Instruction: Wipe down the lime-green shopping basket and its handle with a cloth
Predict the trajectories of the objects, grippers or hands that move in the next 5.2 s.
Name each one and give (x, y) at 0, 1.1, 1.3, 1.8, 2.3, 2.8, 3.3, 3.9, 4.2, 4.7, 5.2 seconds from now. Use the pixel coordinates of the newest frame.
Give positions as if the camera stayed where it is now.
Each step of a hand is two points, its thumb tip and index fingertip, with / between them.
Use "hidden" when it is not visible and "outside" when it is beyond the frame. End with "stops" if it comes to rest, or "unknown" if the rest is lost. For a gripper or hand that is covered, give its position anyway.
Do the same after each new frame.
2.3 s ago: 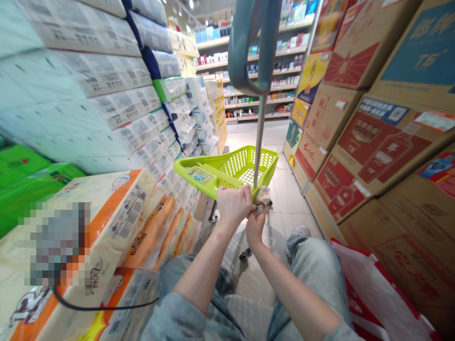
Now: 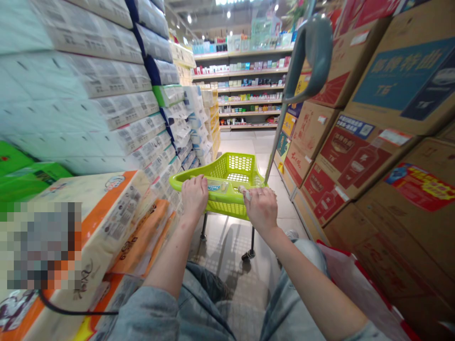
crumpled whitish cloth: (244, 191) (243, 191) (245, 187) (251, 186) (258, 184) (249, 181) (244, 182) (239, 180) (239, 179) (242, 175) (234, 178)
left hand: (205, 179)/(204, 177) (215, 182)/(209, 179) (217, 183)/(211, 179) (217, 181)/(212, 190) (222, 181)/(214, 194) (222, 182)/(217, 195) (225, 183)/(221, 194) (229, 184)/(223, 192) (233, 189)/(229, 188) (224, 184)/(220, 171) (222, 183)/(217, 175)
right hand: (245, 193)/(248, 197) (243, 189)/(247, 188) (245, 185)/(250, 189) (250, 184)/(255, 189) (256, 181)/(260, 186) (248, 184)/(252, 181) (242, 181)/(243, 182) (236, 178)/(241, 183) (236, 177)/(239, 182) (239, 175)/(242, 179) (232, 175)/(238, 184)

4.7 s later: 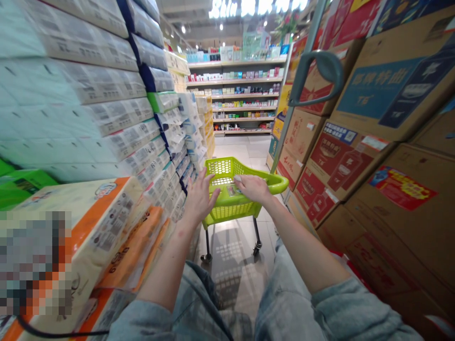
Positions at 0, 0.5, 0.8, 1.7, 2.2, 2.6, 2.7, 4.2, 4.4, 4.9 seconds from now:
crumpled whitish cloth: (237, 180) (230, 184) (221, 188) (255, 181) (238, 182) (243, 179) (244, 179) (242, 189) (239, 191) (243, 193)
left hand: (221, 190)/(216, 176) (219, 188)/(213, 181) (213, 189)/(205, 176) (221, 192)/(215, 177) (224, 191)/(218, 175) (234, 193)/(228, 179) (235, 194)/(232, 185) (233, 191)/(231, 199) (236, 190)/(235, 198) (233, 186)/(230, 178)
right hand: (235, 181)/(238, 184) (228, 180)/(234, 189) (220, 187)/(224, 190) (261, 195)/(260, 180) (239, 191)/(237, 180) (243, 178)/(245, 182) (244, 179)/(246, 183) (242, 189)/(240, 187) (240, 192)/(241, 196) (246, 200)/(243, 184)

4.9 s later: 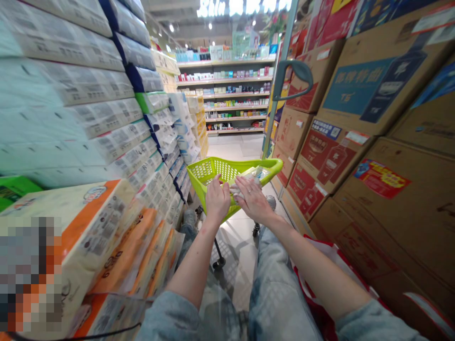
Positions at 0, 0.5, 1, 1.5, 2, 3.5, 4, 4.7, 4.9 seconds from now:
lime-green wheeled shopping basket: (225, 185) (224, 184) (224, 183) (227, 183) (228, 183) (235, 183) (234, 183) (239, 185) (239, 186)
crumpled whitish cloth: (235, 190) (236, 191) (235, 193) (230, 192) (228, 192) (241, 195) (239, 189) (254, 192) (258, 193)
left hand: (225, 184)/(222, 176) (226, 186)/(223, 176) (226, 185)/(225, 177) (222, 184)/(228, 183) (221, 185)/(228, 187) (224, 183)/(233, 177) (225, 184)/(232, 177) (239, 187)/(244, 188) (241, 190)/(243, 194)
right hand: (238, 197)/(234, 181) (240, 196)/(233, 189) (239, 191)/(235, 194) (232, 189)/(235, 195) (231, 194)/(233, 199) (241, 203)/(234, 191) (239, 191)/(242, 194) (256, 191)/(261, 197) (261, 192)/(266, 198)

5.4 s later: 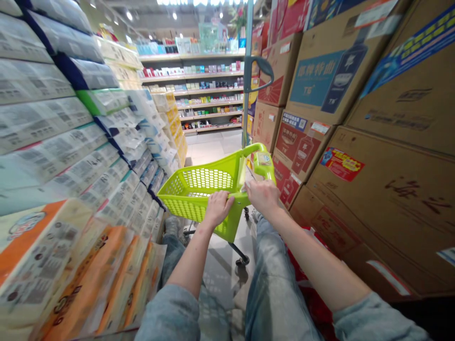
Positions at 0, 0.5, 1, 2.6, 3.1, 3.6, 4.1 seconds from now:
lime-green wheeled shopping basket: (215, 191) (214, 193) (211, 193) (210, 190) (209, 194) (209, 198) (212, 197)
crumpled whitish cloth: (245, 187) (244, 189) (234, 181) hidden hidden hidden (249, 193)
left hand: (233, 197)/(231, 197) (236, 201)/(232, 203) (240, 205)/(232, 206) (242, 209)/(229, 212) (242, 208)/(230, 211) (240, 211)/(229, 210) (244, 205)/(233, 206)
right hand: (246, 185)/(251, 189) (243, 192)/(246, 195) (233, 179)/(239, 181) unknown

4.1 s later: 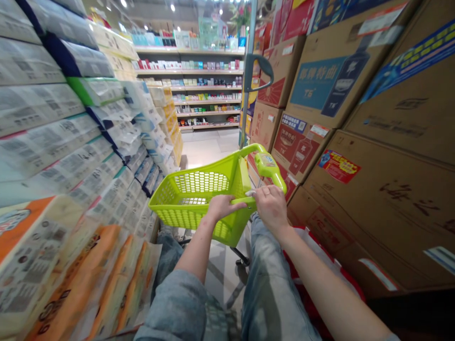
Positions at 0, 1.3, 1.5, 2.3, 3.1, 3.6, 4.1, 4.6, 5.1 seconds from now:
crumpled whitish cloth: (251, 193) (249, 187) (270, 183) (266, 187) (228, 200) (232, 197) (248, 189) (230, 198) (238, 198)
left hand: (245, 205)/(233, 206) (230, 203)/(222, 210) (231, 202)/(222, 210) (234, 201)/(225, 208) (227, 202)/(226, 206) (214, 206)/(210, 215) stops
right hand: (254, 195)/(254, 194) (258, 208)/(257, 193) (268, 200)/(273, 185) (264, 201)/(272, 188) (237, 208)/(230, 197) (239, 202)/(233, 193) (254, 194)/(248, 185) (235, 200)/(229, 193) (249, 202)/(243, 197)

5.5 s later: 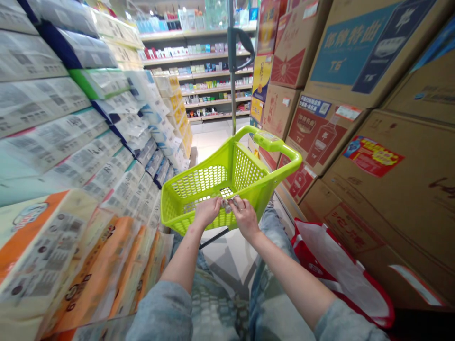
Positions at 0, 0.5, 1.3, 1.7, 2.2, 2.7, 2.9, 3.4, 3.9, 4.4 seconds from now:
crumpled whitish cloth: (227, 204) (250, 193) (250, 209) (263, 200) (267, 199) (264, 210) (265, 201) (261, 209) (265, 206) (268, 199)
right hand: (234, 209)/(229, 200) (261, 197)/(256, 187) (261, 210)/(254, 204) (271, 202)/(266, 197) (272, 203)/(269, 194) (265, 213)/(266, 207) (268, 201)/(272, 194) (262, 210)/(266, 201) (266, 205)/(268, 199) (267, 199)/(271, 192)

